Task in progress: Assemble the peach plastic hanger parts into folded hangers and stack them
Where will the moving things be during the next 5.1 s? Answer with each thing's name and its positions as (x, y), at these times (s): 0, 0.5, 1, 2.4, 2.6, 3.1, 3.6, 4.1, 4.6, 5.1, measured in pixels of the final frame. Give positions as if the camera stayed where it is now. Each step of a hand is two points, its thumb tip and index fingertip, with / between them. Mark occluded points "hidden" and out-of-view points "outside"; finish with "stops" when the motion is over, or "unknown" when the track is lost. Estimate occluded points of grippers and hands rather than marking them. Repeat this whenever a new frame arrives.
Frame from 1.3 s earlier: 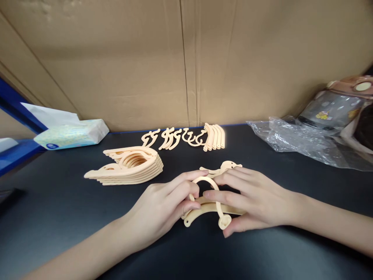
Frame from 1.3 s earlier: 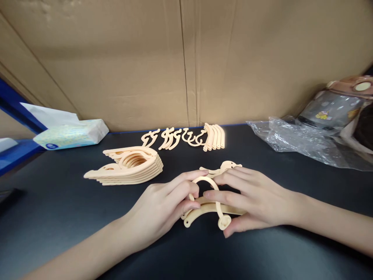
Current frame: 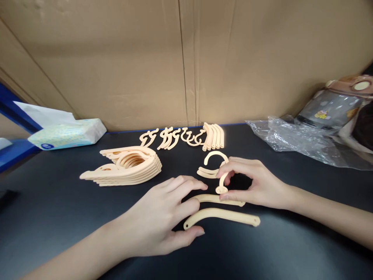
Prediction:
peach plastic hanger hook: (225, 163) (225, 165) (228, 165) (224, 173) (224, 172) (226, 169) (224, 170) (223, 171) (221, 173) (223, 165)
long curved peach hanger arm: (220, 214) (222, 230) (181, 234) (174, 196) (177, 199) (187, 196) (190, 198) (189, 197) (198, 207) (189, 196)
long curved peach hanger arm: (212, 198) (212, 198) (212, 198) (212, 198) (212, 198) (212, 198) (212, 198) (212, 198) (217, 222) (220, 226)
left hand: (200, 226)/(198, 218) (199, 205)/(192, 202) (191, 184)/(191, 193) (197, 203)/(203, 194) (191, 202)/(198, 201) (198, 202)/(201, 198) (195, 205)/(209, 197) (196, 201)/(210, 190) (204, 209)/(213, 200) (199, 201)/(203, 194)
right hand: (221, 201)/(220, 183) (219, 201)/(221, 189) (220, 200)/(226, 200) (219, 197)/(210, 190) (219, 186)/(212, 189) (221, 182)/(213, 178) (222, 187)/(216, 185) (220, 185)/(216, 186) (217, 188)/(215, 189) (219, 178)/(217, 180)

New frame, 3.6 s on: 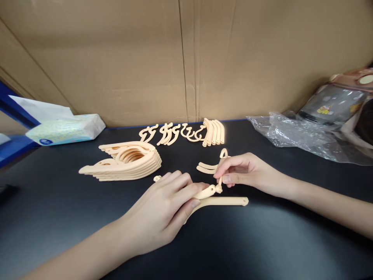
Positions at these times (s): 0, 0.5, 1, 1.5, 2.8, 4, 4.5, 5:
peach plastic hanger hook: (223, 165) (222, 165) (220, 168) (223, 159) (224, 161) (225, 164) (225, 168) (205, 156)
long curved peach hanger arm: (189, 192) (189, 192) (197, 201) (189, 190) (187, 192) (187, 192) (182, 202) (174, 216)
long curved peach hanger arm: (212, 201) (212, 201) (217, 215) (219, 219) (219, 219) (219, 219) (219, 219) (216, 222)
left hand: (194, 200)/(209, 192) (196, 196)/(210, 185) (204, 204)/(212, 194) (198, 195)/(202, 189) (199, 197)/(204, 186) (197, 194)/(202, 186) (215, 199)/(210, 210) (209, 181)/(203, 190)
right hand: (221, 182)/(215, 179) (220, 179)/(215, 180) (217, 182)/(215, 184) (218, 172)/(217, 175) (218, 176)/(216, 180) (215, 179)/(212, 183) (221, 191)/(213, 194) (225, 239)/(212, 217)

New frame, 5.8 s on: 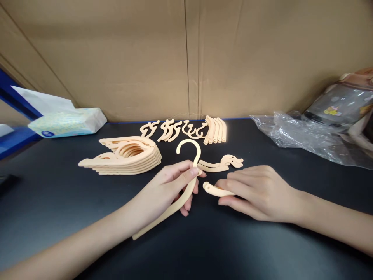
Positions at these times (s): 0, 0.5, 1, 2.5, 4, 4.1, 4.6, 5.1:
peach plastic hanger hook: (198, 150) (203, 155) (204, 158) (212, 163) (222, 175) (221, 175) (217, 174) (218, 175)
long curved peach hanger arm: (170, 211) (171, 214) (166, 215) (177, 213) (150, 206) (150, 202) (153, 197) (155, 196)
long curved peach hanger arm: (227, 193) (224, 185) (223, 187) (223, 201) (225, 200) (226, 197) (224, 189) (223, 184)
left hand: (202, 168)/(204, 181) (206, 174)/(212, 186) (205, 180)/(212, 190) (209, 186)/(202, 215) (214, 210)/(195, 215) (213, 210)/(193, 214) (211, 206)/(190, 211) (217, 205)/(190, 211)
right hand: (222, 201)/(221, 194) (218, 188)/(218, 183) (220, 190)/(218, 183) (220, 206)/(226, 200) (220, 209)/(228, 202) (219, 210)/(226, 200) (216, 204)/(225, 182) (215, 200)/(225, 177)

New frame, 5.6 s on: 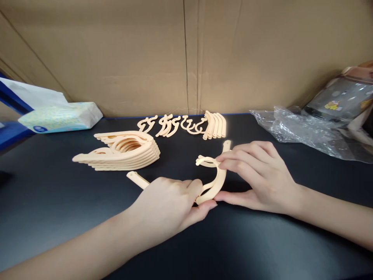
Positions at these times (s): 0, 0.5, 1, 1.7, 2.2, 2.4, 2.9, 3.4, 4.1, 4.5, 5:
peach plastic hanger hook: (217, 169) (216, 168) (217, 167) (215, 162) (224, 154) (224, 153) (231, 153) (236, 156) (236, 145) stops
long curved peach hanger arm: (153, 191) (152, 190) (152, 191) (217, 201) (225, 177) (225, 177) (233, 172) (243, 172) (234, 168) (230, 169) (227, 171)
long curved peach hanger arm: (221, 177) (219, 177) (220, 175) (218, 157) (223, 148) (223, 147) (230, 147) (233, 152) (239, 141) (238, 139) (241, 139)
small notched peach hanger extension: (209, 165) (209, 165) (209, 165) (209, 165) (217, 164) (211, 161) (187, 160) (189, 159) (199, 179) (191, 179) (198, 175)
small notched peach hanger extension: (212, 160) (212, 160) (212, 160) (212, 160) (216, 160) (209, 157) (187, 152) stops
left hand: (216, 200)/(189, 206) (212, 199)/(189, 207) (212, 202)/(192, 205) (208, 203)/(200, 202) (217, 215)/(215, 166) (214, 204)/(207, 164) (200, 182)/(184, 156) (199, 182)/(194, 161) (195, 183)/(208, 173) (195, 182)/(202, 168) (187, 176)/(197, 175)
right hand: (214, 194)/(220, 168) (212, 194)/(217, 167) (218, 199)/(212, 181) (231, 170)/(225, 176) (237, 156)/(228, 161) (241, 156)/(227, 159) (248, 153)/(236, 160) (250, 150)/(243, 159) (233, 172)/(229, 171) (231, 171)/(224, 170) (226, 173)/(218, 168)

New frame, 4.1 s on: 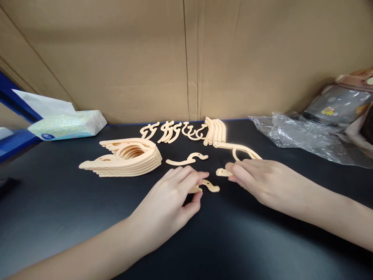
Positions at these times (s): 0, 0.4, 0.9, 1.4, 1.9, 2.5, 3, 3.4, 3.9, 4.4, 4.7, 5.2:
peach plastic hanger hook: (236, 151) (233, 151) (234, 151) (231, 156) (230, 158) (228, 162) (226, 163) (226, 165) (224, 171) stops
long curved peach hanger arm: (234, 174) (231, 175) (228, 177) (227, 184) (228, 188) (226, 198) (226, 197) (225, 200) stops
long curved peach hanger arm: (239, 147) (237, 146) (241, 145) (236, 148) (234, 149) (231, 153) (230, 153) (231, 156) (230, 162) stops
small notched peach hanger extension: (201, 185) (194, 185) (200, 181) (201, 188) (204, 192) (203, 203) (202, 202) (203, 203) (204, 206) stops
left hand: (197, 189)/(210, 179) (197, 188)/(204, 174) (189, 182)/(198, 181) (205, 190)/(195, 196) (203, 195)/(197, 206) (217, 206)/(198, 209) (217, 207)/(193, 209) (211, 205)/(191, 209) (205, 205)/(190, 213) (208, 205)/(191, 213) (209, 208)/(191, 214) (212, 215)/(193, 213)
right hand: (233, 178)/(230, 176) (232, 177)/(225, 176) (227, 179)/(219, 174) (225, 187)/(219, 181) (226, 193)/(215, 181) (225, 200)/(222, 194) (226, 201)/(219, 192) (228, 204)/(217, 194) (229, 207)/(215, 200) (227, 206)/(214, 199) stops

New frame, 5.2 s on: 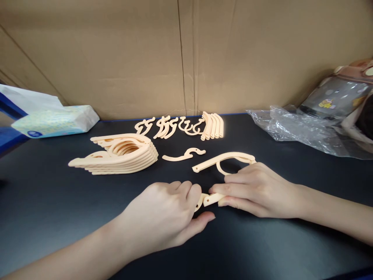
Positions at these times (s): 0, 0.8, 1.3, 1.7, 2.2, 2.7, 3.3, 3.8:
peach plastic hanger hook: (219, 164) (220, 163) (215, 162) (219, 173) (213, 156) (218, 148) (219, 147) (215, 160)
long curved peach hanger arm: (223, 196) (221, 196) (223, 193) (228, 195) (225, 206) (224, 200) (221, 201) (222, 194)
long curved peach hanger arm: (224, 156) (225, 153) (221, 154) (220, 162) (218, 149) (221, 142) (222, 141) (220, 155)
small notched peach hanger extension: (199, 202) hidden hidden hidden (157, 190) (200, 160) (202, 200) (205, 186)
left hand: (209, 209)/(189, 209) (212, 206)/(194, 210) (209, 203)/(195, 211) (210, 208)/(195, 212) (205, 222)/(198, 222) (192, 199)/(211, 195) (215, 223)/(212, 190) (200, 193)/(208, 187)
right hand: (223, 201)/(210, 191) (221, 202)/(213, 192) (220, 201)/(215, 186) (229, 168)/(235, 170) (228, 162)/(219, 158) (229, 154)/(221, 151) (228, 155)/(221, 151) (225, 167)/(218, 164)

